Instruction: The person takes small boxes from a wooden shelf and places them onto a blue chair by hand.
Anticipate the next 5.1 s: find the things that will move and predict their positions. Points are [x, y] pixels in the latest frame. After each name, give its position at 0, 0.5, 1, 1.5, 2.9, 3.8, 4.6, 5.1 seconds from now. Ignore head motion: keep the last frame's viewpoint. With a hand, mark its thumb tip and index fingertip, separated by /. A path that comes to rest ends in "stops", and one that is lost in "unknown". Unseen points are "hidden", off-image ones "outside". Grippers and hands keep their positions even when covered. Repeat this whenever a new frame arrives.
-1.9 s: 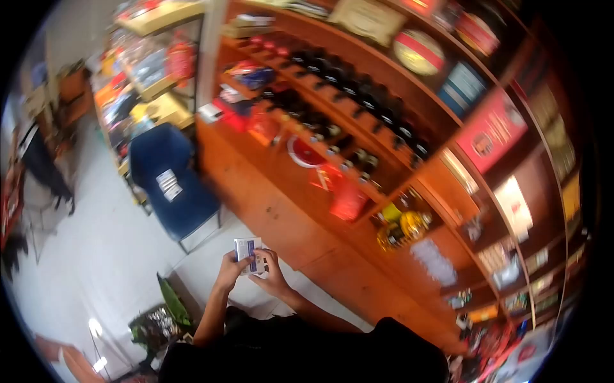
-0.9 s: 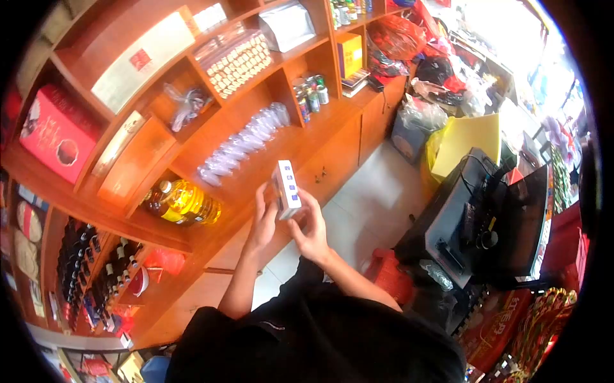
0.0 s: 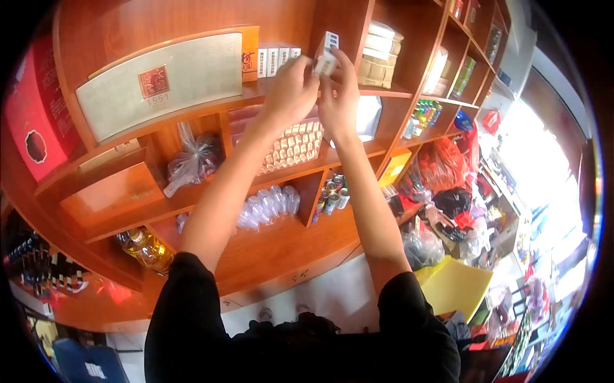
small white and blue box: [326, 54] [306, 60] [302, 67] stops
left hand: [313, 74]/[311, 70] [298, 105]/[303, 97] [257, 335]/[258, 328] outside outside outside [95, 377]/[97, 377] [87, 380]/[95, 382]
right hand: [327, 82]/[334, 56] [305, 65]/[306, 47] [250, 343]/[244, 343] outside outside outside [89, 367]/[90, 364] [90, 378]/[91, 376]

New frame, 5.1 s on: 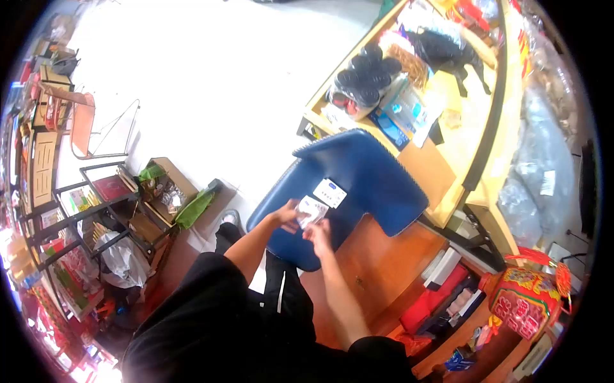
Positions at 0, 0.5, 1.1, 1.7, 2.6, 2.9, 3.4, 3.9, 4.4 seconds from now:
small white and blue box: [311, 212] [230, 272] [218, 302] [236, 365] [210, 370] [202, 370] outside outside outside
left hand: [311, 216]/[303, 206] [224, 274]/[231, 273] [200, 316]/[214, 300] [229, 372]/[236, 360] [205, 380]/[209, 375] [196, 377]/[198, 375] outside outside outside
right hand: [310, 224]/[314, 219] [224, 278]/[230, 272] [204, 316]/[227, 303] [230, 377]/[248, 369] [204, 380]/[218, 378] [194, 381]/[209, 380] outside outside outside

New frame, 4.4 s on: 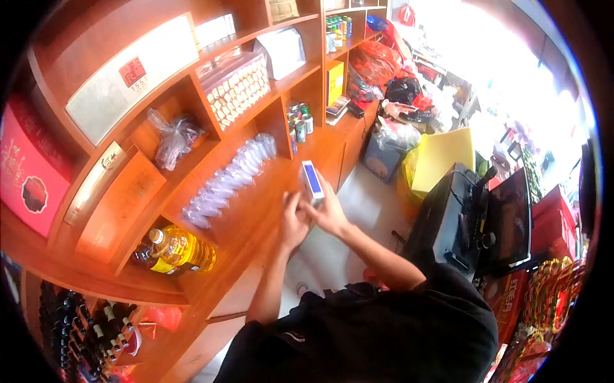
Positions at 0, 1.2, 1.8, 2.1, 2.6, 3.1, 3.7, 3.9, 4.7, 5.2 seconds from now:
small white and blue box: [312, 182] [232, 17] [236, 22] stops
left hand: [312, 211]/[306, 192] [243, 28]/[238, 19] [302, 326]/[305, 326] outside [374, 348]/[371, 349] outside outside outside outside outside
right hand: [307, 203]/[320, 171] [226, 24]/[235, 14] [293, 215]/[294, 215] [286, 255]/[289, 254] [246, 338]/[245, 340] [217, 362]/[218, 360] [195, 379]/[196, 380] [181, 382]/outside outside outside

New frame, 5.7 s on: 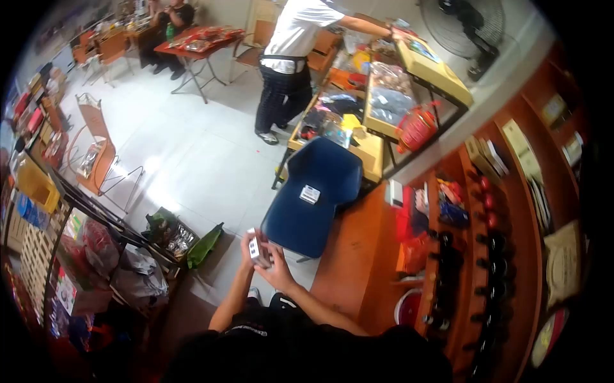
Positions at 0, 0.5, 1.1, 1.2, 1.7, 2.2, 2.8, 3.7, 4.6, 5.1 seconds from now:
small white and blue box: [258, 250] [340, 334] outside outside outside hidden hidden hidden hidden hidden
left hand: [253, 234]/[260, 237] [345, 327]/[343, 322] outside outside outside unknown
right hand: [259, 268]/[265, 246] [324, 348]/[344, 330] outside outside outside unknown

